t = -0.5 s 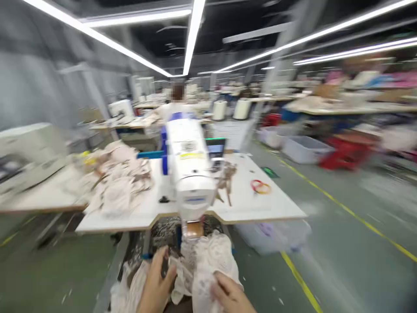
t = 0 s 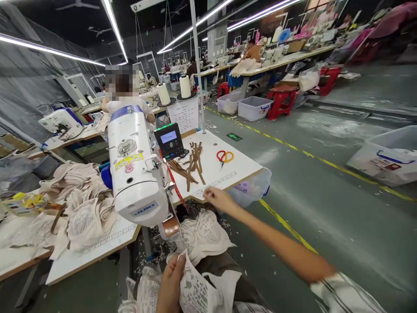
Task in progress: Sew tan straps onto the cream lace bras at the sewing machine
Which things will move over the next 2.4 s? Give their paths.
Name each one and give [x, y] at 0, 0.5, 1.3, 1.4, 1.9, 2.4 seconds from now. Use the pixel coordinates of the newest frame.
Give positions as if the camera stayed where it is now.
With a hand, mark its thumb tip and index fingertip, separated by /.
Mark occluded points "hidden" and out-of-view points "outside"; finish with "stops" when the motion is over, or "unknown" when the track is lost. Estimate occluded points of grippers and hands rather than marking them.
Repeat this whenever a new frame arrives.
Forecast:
cream lace bra: [199, 285] [198, 289] [196, 296] [196, 296] [198, 311] [190, 283]
tan strap: hidden hidden [193, 250] [194, 242] [185, 258] [190, 241]
right hand: [204, 195]/[204, 198] [188, 167]/[190, 165] [188, 268]/[188, 241] [189, 266]/[190, 238] [183, 266]/[183, 265] [186, 259]/[184, 262]

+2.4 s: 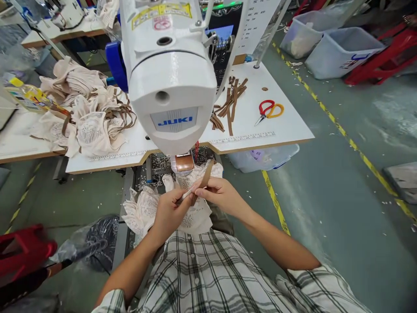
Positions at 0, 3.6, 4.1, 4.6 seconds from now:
cream lace bra: [194, 211] [189, 176] [193, 179] [225, 194]
tan strap: [205, 178] hidden hidden [230, 114]
left hand: [192, 193]/[191, 206] [181, 166]/[185, 165] [178, 168]/[182, 163] [222, 193]/[225, 187]

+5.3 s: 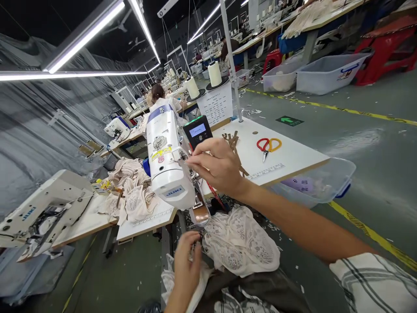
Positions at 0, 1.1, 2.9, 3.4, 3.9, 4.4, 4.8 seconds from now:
left hand: [196, 246]/[200, 239] [217, 214]/[218, 227] [226, 266]/[232, 276] [205, 218]/[214, 212] [199, 229]/[201, 226] [196, 224]/[197, 223] [204, 222]/[206, 220]
right hand: [190, 162]/[187, 163] [200, 194]/[190, 188] [205, 219]/[209, 223] [223, 217]/[228, 218] [217, 183]/[214, 181] unknown

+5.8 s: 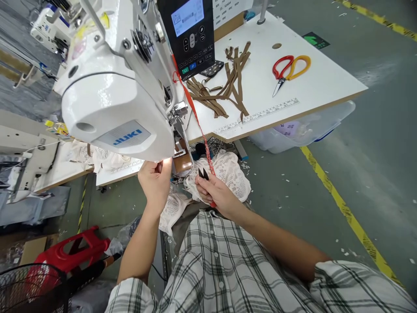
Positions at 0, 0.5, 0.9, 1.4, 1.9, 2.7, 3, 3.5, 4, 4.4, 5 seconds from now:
thread snips on a red ribbon: [205, 177] [184, 154] [190, 161] [231, 165] [194, 175] [248, 159] hidden hidden hidden hidden hidden
left hand: [167, 157]/[167, 167] [170, 157]/[170, 163] [175, 169]/[174, 163] [181, 169]/[182, 169] [186, 173]/[186, 174] [174, 158]/[176, 166] [176, 158]/[177, 166] [176, 157]/[177, 168] [177, 155]/[178, 163] [177, 156]/[175, 158] [184, 194]/[187, 189]
right hand: [197, 177]/[199, 185] [179, 156]/[175, 152] [184, 165]/[188, 169] [229, 157]/[222, 168] [195, 167]/[195, 181] [254, 163]/[259, 156] [250, 168]/[254, 162] [243, 169]/[245, 164] [212, 159]/[207, 155] [183, 151]/[177, 155] [222, 149]/[220, 150]

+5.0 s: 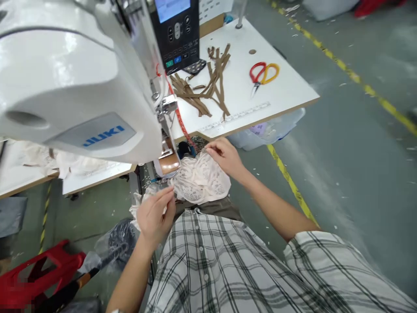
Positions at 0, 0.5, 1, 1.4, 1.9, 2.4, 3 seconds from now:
cream lace bra: [201, 180] [208, 179] [211, 180] [220, 201] [187, 216] [171, 242] [174, 285]
tan strap: [223, 105] [223, 105] [223, 105] [223, 105] [218, 106] [189, 193] [187, 205]
left hand: [172, 199]/[175, 195] [199, 192]/[202, 191] [207, 185]/[205, 177] [220, 194]/[206, 204] [185, 196]/[184, 209] [189, 217]/[187, 209] [180, 239]/[178, 252]
right hand: [207, 150]/[205, 150] [218, 160]/[218, 157] [218, 164]/[223, 171] [212, 177]/[218, 190] [219, 118]/[218, 119] [183, 200]/[188, 198] [198, 191]/[193, 210]

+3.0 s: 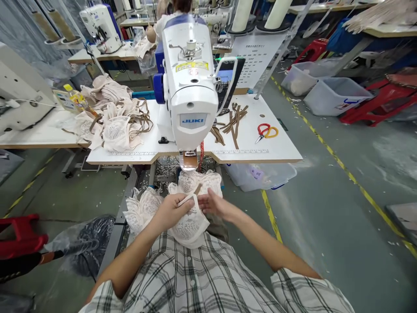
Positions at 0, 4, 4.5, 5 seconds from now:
cream lace bra: [189, 217] [200, 160] stops
left hand: [195, 199]/[188, 211] [190, 160]/[194, 156] [189, 159]/[193, 158] [185, 160]/[187, 158]

